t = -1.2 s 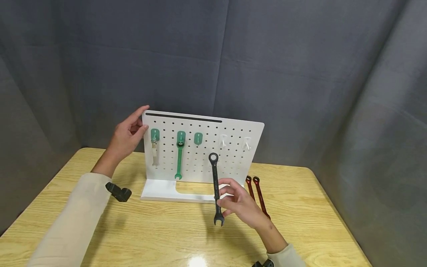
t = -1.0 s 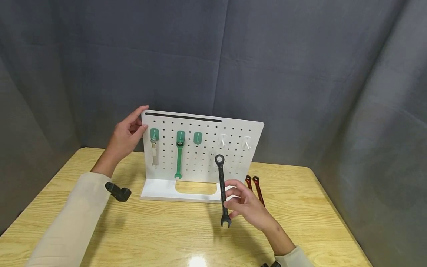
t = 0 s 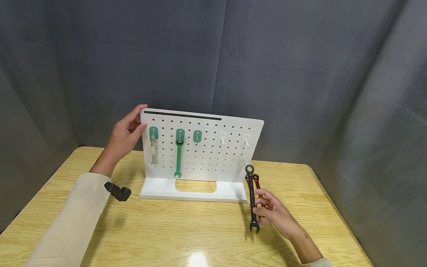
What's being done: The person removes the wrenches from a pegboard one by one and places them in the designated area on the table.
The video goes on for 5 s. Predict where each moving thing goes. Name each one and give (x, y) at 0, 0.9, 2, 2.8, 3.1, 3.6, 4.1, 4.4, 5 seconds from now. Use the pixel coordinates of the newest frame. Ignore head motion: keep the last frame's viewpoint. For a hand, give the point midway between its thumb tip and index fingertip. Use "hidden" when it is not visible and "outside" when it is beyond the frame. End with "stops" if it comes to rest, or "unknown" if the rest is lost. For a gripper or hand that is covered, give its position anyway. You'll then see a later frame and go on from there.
black combination wrench: (252, 198) (263, 196) (266, 195) (269, 196) stops
right hand: (251, 197) (260, 194) (265, 191) (269, 193) (269, 194) (269, 196) (270, 193) (269, 190) (253, 184)

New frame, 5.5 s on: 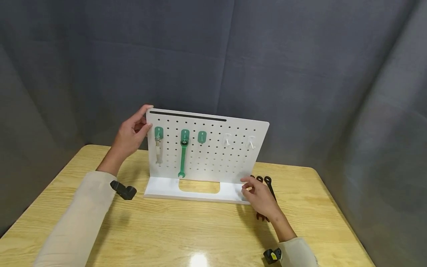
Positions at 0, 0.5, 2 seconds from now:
right hand: (240, 182) (224, 178) (187, 164)

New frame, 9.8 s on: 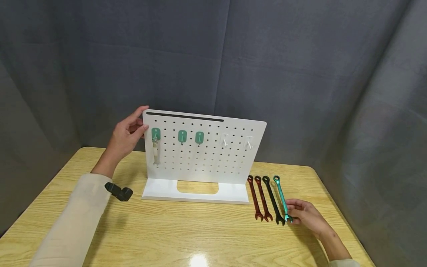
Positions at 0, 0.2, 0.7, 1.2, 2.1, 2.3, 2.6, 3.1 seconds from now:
right hand: (282, 202) (283, 202) (283, 200) (283, 201) (280, 196) (276, 194) (269, 191) (248, 193)

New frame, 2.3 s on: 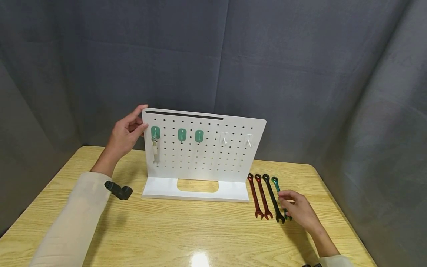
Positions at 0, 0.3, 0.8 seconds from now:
right hand: (275, 192) (269, 190) (248, 191)

